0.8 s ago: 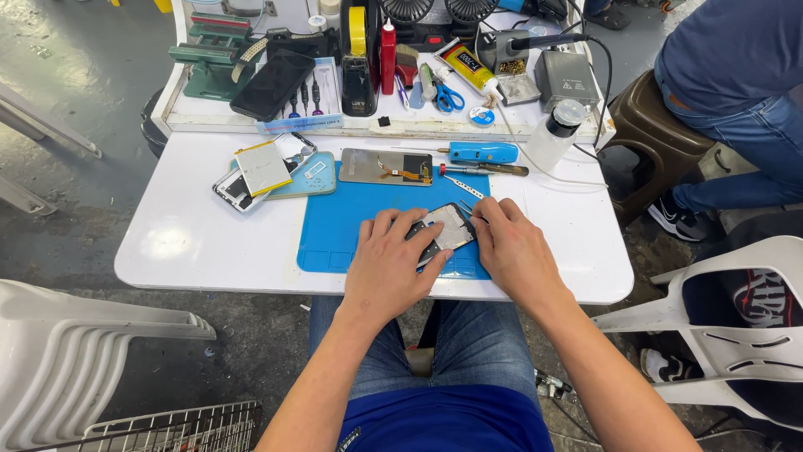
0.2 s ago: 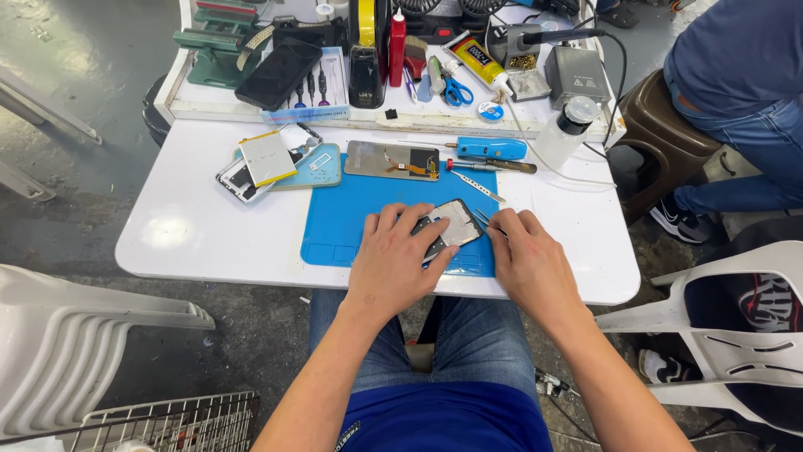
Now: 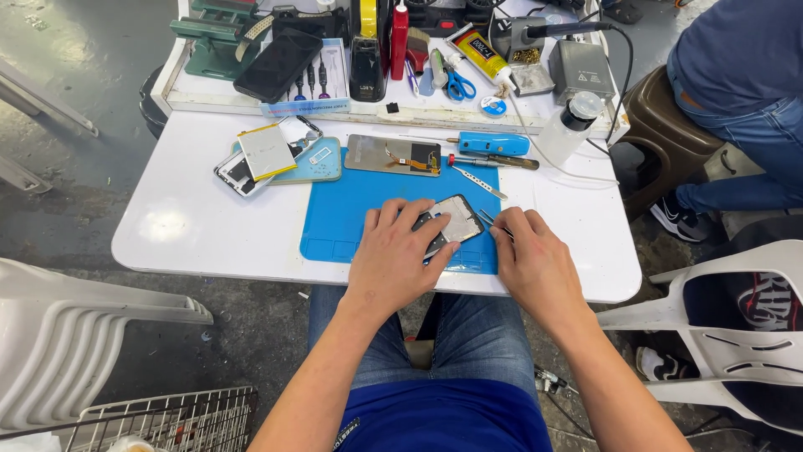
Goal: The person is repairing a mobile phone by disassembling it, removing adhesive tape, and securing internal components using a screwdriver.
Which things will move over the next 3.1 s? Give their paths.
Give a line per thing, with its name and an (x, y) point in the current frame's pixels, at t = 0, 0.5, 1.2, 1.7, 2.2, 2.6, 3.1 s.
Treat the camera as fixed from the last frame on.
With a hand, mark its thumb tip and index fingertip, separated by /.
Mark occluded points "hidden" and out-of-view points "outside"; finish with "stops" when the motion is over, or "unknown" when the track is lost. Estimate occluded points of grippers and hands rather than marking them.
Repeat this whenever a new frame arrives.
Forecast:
metal tweezers: (492, 223) (499, 230) (500, 234) (503, 243) (504, 242) (495, 237) (495, 236)
right hand: (497, 232)/(497, 230) (499, 234)/(501, 231) (503, 240)/(503, 240) (506, 249)/(508, 252) (507, 248)/(506, 249) (505, 253)/(501, 252) (503, 251)/(509, 255)

